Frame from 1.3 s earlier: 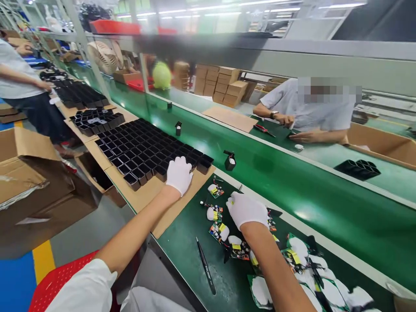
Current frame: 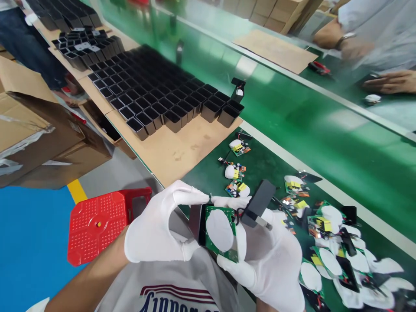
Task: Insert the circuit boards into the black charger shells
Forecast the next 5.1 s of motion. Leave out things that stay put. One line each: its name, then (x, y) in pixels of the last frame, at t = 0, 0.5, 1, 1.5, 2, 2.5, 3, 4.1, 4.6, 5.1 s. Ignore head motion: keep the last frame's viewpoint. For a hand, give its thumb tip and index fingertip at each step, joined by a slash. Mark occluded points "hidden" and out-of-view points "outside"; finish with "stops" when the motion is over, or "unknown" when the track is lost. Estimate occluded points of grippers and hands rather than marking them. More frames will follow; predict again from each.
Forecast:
black charger shell: (198, 224) (196, 223) (196, 223) (196, 219) (194, 210) (192, 212) (236, 243) outside outside (289, 304)
green circuit board with black plug cap: (222, 231) (217, 231) (214, 230) (206, 222) (201, 214) (204, 216) (320, 298) outside outside outside
left hand: (191, 233)/(209, 201) (196, 241)/(208, 201) (196, 240)/(208, 203) (200, 240)/(205, 197) (200, 231)/(199, 190) (196, 228)/(201, 192) (222, 251)/(242, 220) outside outside/(341, 311) (269, 304)/(331, 301)
right hand: (215, 246)/(218, 196) (206, 233)/(210, 213) (209, 235)/(213, 206) (187, 241)/(203, 209) (187, 224)/(201, 199) (189, 225)/(202, 199) outside/(310, 251) outside outside outside

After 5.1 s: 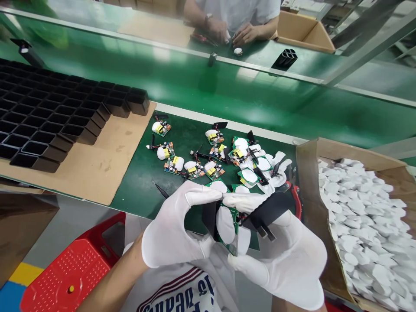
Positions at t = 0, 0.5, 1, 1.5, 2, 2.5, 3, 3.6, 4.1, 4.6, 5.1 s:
black charger shell: (211, 218) (206, 215) (203, 213) (204, 213) (209, 215) (201, 215) (138, 193) (102, 182) (94, 174) (85, 176) (52, 168)
green circuit board with black plug cap: (228, 226) (222, 222) (218, 219) (219, 219) (220, 219) (211, 218) (145, 194) (107, 181) (97, 169) (78, 168) hidden
left hand: (207, 228)/(223, 196) (210, 225)/(218, 193) (208, 227)/(214, 193) (206, 228)/(215, 191) (214, 231)/(219, 193) (200, 222)/(211, 191) (143, 203)/(134, 172) (115, 190)/(88, 166) (95, 175)/(80, 167) (84, 178)/(68, 170) (87, 174)/(79, 159)
right hand: (217, 252)/(233, 201) (213, 245)/(226, 198) (210, 243)/(222, 196) (209, 240)/(220, 197) (206, 235)/(221, 212) (223, 194)/(223, 196) (162, 188)/(156, 182) (113, 195)/(91, 177) (108, 179)/(93, 170) (98, 180)/(94, 163) (112, 166)/(112, 163)

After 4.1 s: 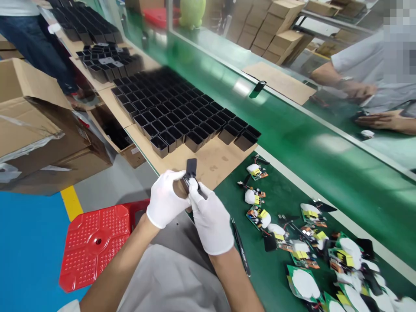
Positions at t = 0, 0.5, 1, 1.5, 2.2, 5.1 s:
black charger shell: (188, 185) (189, 188) (184, 175) (187, 176) (191, 188) hidden
left hand: (189, 187)/(185, 175) (189, 191)/(179, 174) (203, 195)/(204, 180) (202, 197)/(207, 176) (192, 191)/(184, 177) unknown
right hand: (195, 196)/(187, 180) (197, 198)/(199, 181) (221, 199)/(212, 191) (226, 200)/(214, 192) (196, 194)/(198, 180) unknown

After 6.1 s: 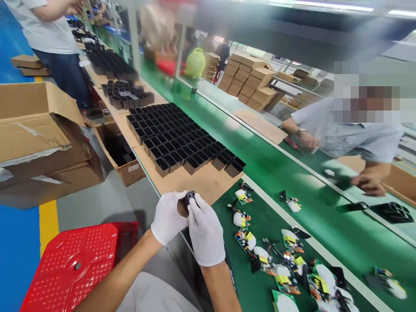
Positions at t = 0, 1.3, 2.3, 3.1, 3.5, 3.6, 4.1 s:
right hand: (192, 207)/(188, 193) (193, 202)/(197, 191) (193, 201)/(196, 194) (192, 206)/(188, 200) stops

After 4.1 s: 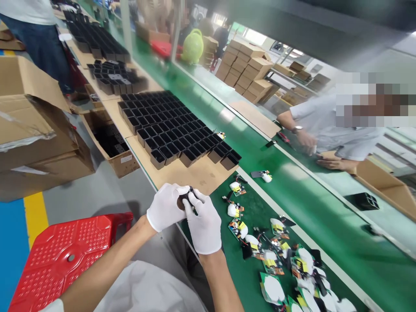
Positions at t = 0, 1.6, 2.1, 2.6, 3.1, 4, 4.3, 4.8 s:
black charger shell: (185, 201) hidden hidden hidden (183, 194) (210, 197) (221, 212) (222, 227)
circuit board with white pad and yellow transformer: (222, 135) hidden hidden hidden (214, 169) (180, 175) stops
circuit board with white pad and yellow transformer: (266, 176) hidden (246, 155) (261, 212) stops

